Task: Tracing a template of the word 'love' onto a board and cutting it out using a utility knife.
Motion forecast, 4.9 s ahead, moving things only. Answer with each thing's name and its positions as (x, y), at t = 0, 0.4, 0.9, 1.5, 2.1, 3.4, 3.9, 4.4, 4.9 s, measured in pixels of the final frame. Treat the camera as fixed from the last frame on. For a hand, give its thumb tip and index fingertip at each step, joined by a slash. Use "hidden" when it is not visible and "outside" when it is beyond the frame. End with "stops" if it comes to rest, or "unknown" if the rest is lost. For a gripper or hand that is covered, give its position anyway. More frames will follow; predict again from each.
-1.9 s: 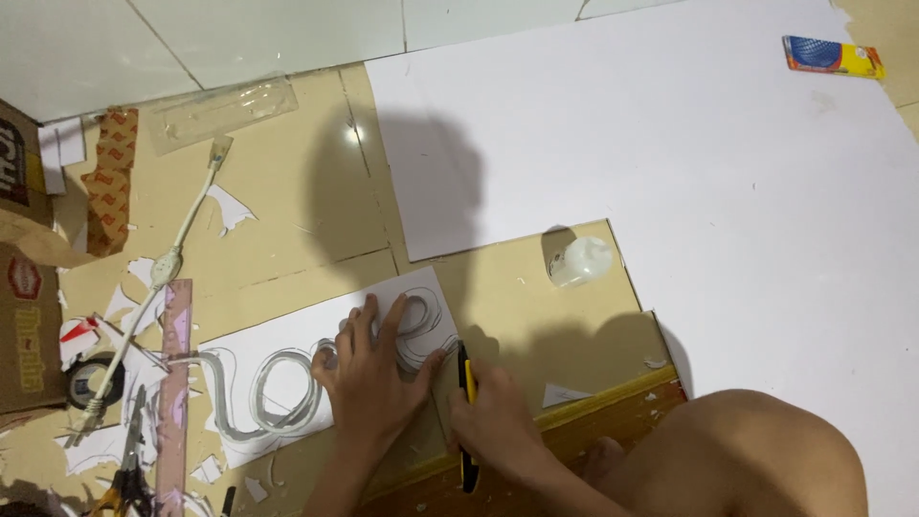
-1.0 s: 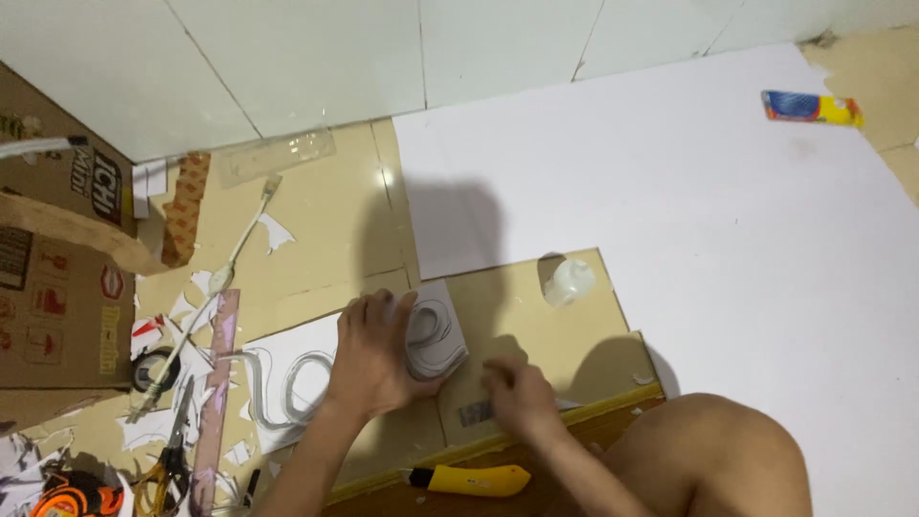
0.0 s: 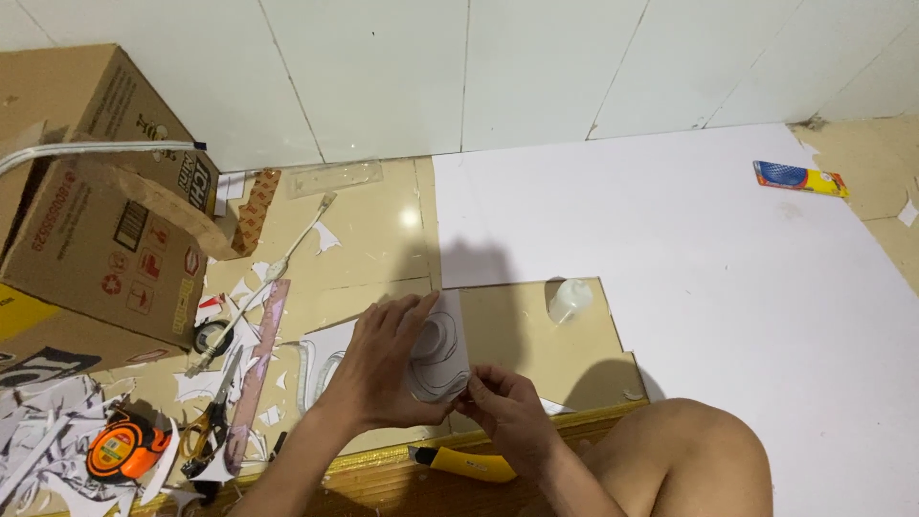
yellow utility knife: (465, 464) (465, 464) (465, 464) (465, 464) (465, 464) (465, 464) (465, 464) (465, 464) (443, 456)
white board with 'love' lettering: (385, 365) (382, 362) (378, 361) (371, 370) (371, 368) (367, 351) (381, 350) stops
left hand: (448, 404)/(432, 295) (438, 414)/(434, 302) (441, 412)/(437, 299) (434, 428)/(441, 302) (436, 424)/(447, 295) (454, 372)/(441, 281) (429, 369)/(407, 300) (387, 432)/(397, 418) (259, 433)/(254, 427)
right hand: (473, 382)/(456, 379) (472, 363)/(465, 365) (478, 387)/(467, 382) (472, 392)/(465, 396) (476, 393)/(470, 389) (565, 354)/(553, 357) (494, 329)/(490, 329) (415, 411)/(424, 418) (453, 468)/(443, 430)

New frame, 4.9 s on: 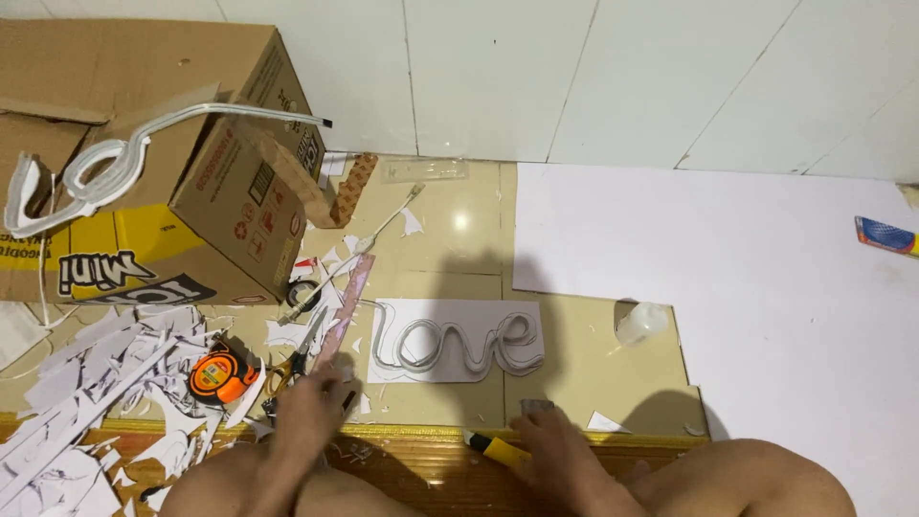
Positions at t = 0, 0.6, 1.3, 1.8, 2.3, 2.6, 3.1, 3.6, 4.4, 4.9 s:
yellow utility knife: (514, 457) (537, 421) (521, 377) (503, 370) (499, 369) (498, 366) (500, 362) (498, 345) stops
white board with 'love' lettering: (455, 340) (464, 342) (477, 347) stops
left hand: (353, 396)/(346, 389) (432, 384)/(416, 338) (458, 383)/(433, 351) (465, 371)/(459, 330) (468, 370)/(469, 335) (458, 357)/(470, 335) stops
right hand: (521, 470)/(515, 432) (532, 435)/(531, 420) (516, 383)/(510, 367) (500, 371)/(487, 345) (499, 372)/(486, 347) (496, 366)/(484, 347) (496, 362)/(482, 346) (498, 345)/(487, 345) (495, 345)/(479, 346) (495, 355)/(487, 358)

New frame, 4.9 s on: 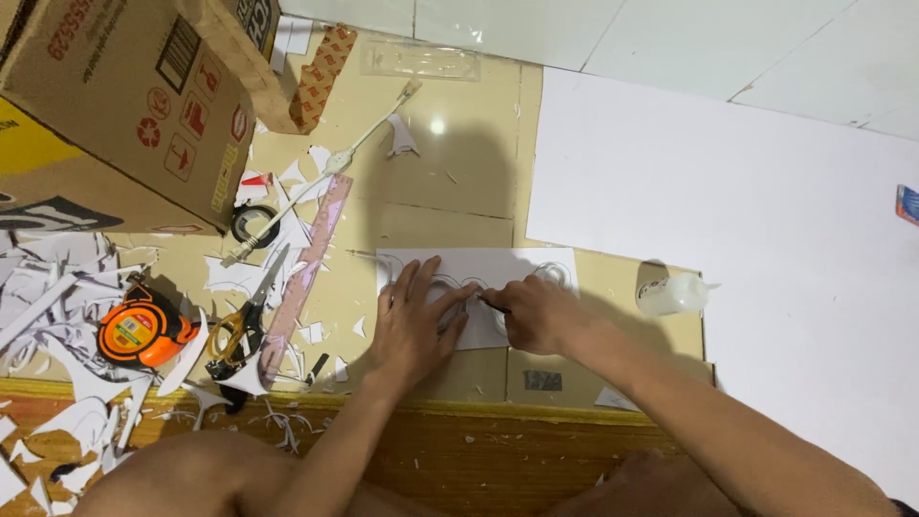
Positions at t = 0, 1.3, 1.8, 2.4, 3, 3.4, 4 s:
yellow utility knife: (507, 306) (501, 343) (515, 356) (541, 359) (596, 344) (569, 376) (532, 424)
left hand: (460, 311)/(470, 288) (462, 311)/(474, 286) (462, 312)/(473, 286) (463, 314)/(470, 291) (462, 311)/(471, 286) (475, 312)/(462, 262) (590, 489)/(546, 437)
right hand: (508, 315)/(494, 314) (499, 346)/(493, 322) (514, 354)/(496, 335) (531, 360)/(509, 345) (596, 355)/(556, 331) (548, 383)/(551, 380) outside

